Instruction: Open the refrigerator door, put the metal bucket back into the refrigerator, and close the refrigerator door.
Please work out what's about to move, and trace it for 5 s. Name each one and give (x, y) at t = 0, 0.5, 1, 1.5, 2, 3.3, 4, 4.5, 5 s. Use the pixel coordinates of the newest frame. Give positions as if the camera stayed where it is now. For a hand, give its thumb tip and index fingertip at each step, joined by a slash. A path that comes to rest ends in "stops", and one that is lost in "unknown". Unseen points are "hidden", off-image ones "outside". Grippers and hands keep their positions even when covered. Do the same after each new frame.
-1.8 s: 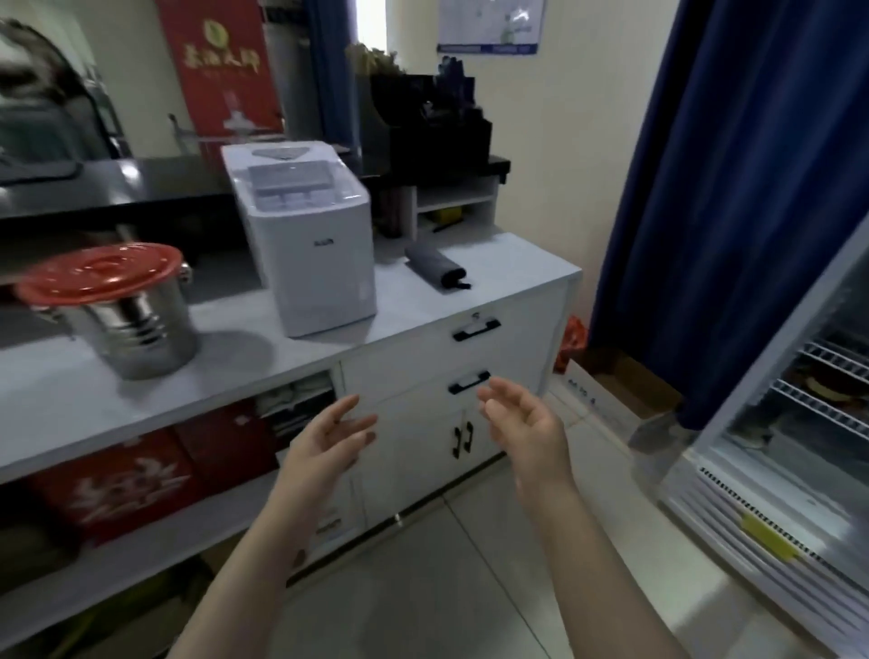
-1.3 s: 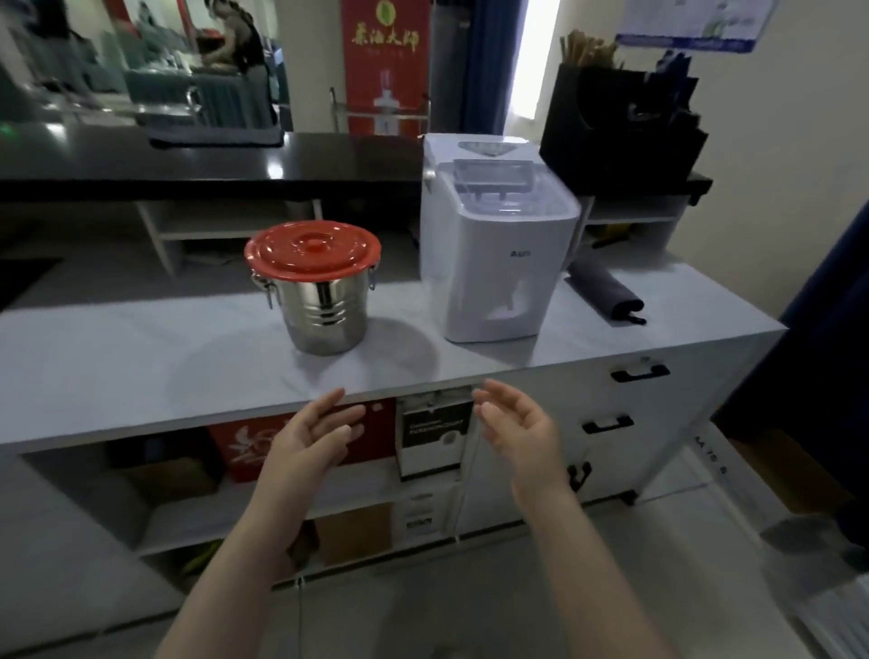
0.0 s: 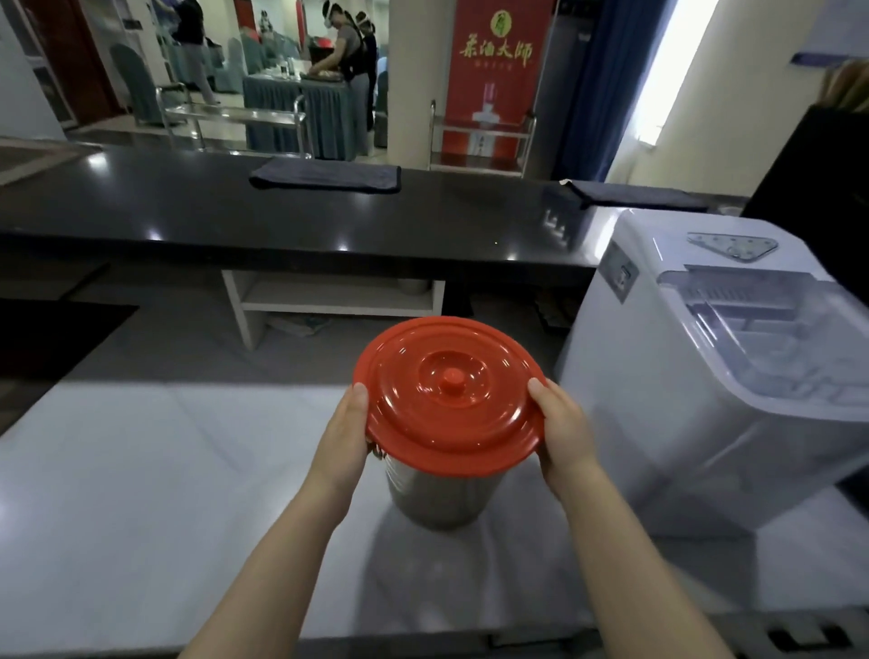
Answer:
metal bucket with red lid: (448, 419) (453, 444) (561, 542) outside outside hidden hidden hidden hidden
left hand: (362, 376)/(394, 379) (367, 393)/(342, 359) (479, 446)/(498, 418) outside outside unknown
right hand: (527, 383)/(510, 377) (546, 419)/(540, 393) (701, 555)/(720, 521) outside unknown

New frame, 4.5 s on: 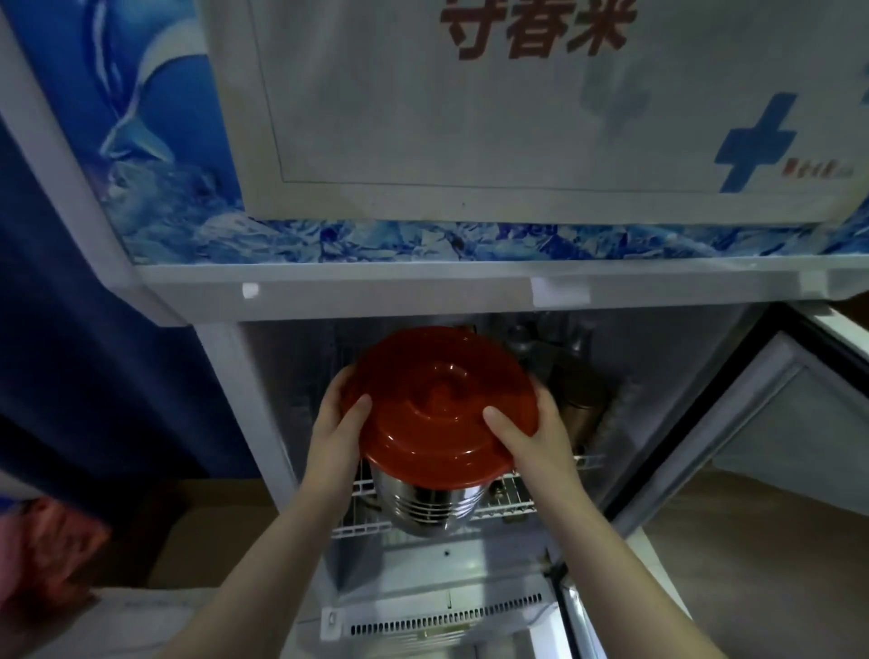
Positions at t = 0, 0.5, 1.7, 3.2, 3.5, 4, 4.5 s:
metal bucket with red lid: (436, 427) (435, 399) (429, 397) (439, 422) stops
left hand: (367, 391)/(357, 360) (369, 372)/(355, 346) (386, 381)/(364, 352) (371, 638)/(365, 592) outside unknown
right hand: (483, 410)/(513, 369) (469, 370)/(487, 339) (460, 367)/(475, 350) (499, 614)/(503, 571) outside outside unknown

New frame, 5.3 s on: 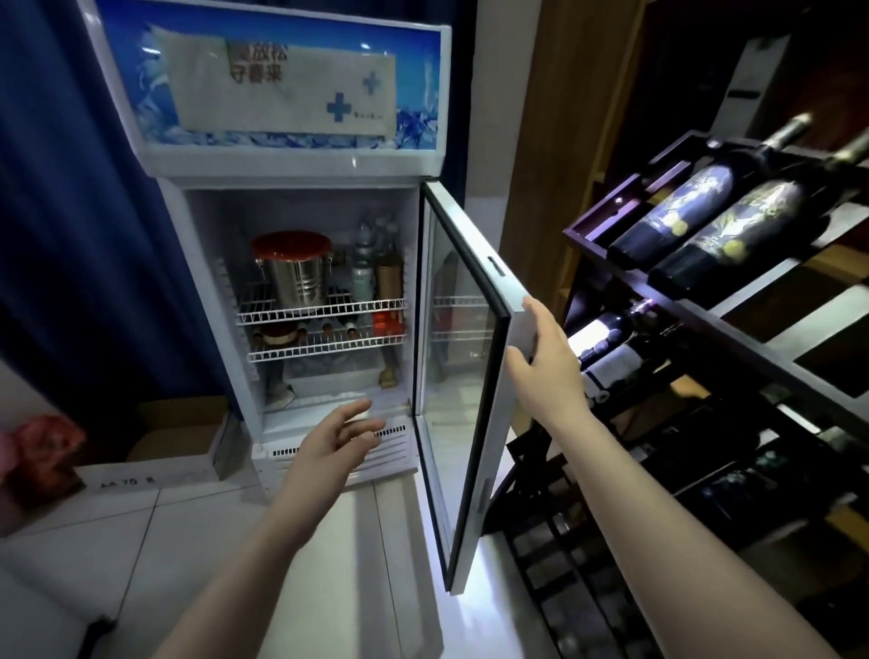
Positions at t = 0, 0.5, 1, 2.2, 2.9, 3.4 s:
glass refrigerator door: (464, 374) (441, 366) (335, 321) (288, 247) (270, 239) (271, 249)
left hand: (373, 434)/(374, 401) (380, 389)/(378, 360) (269, 322)/(256, 278) (156, 228)/(143, 194) (172, 229)/(159, 197) (180, 238)/(166, 194)
right hand: (519, 345)/(529, 294) (472, 338)/(445, 304) (304, 309)/(279, 281) (214, 229)/(199, 200) (217, 227)/(206, 190) (226, 248)/(208, 197)

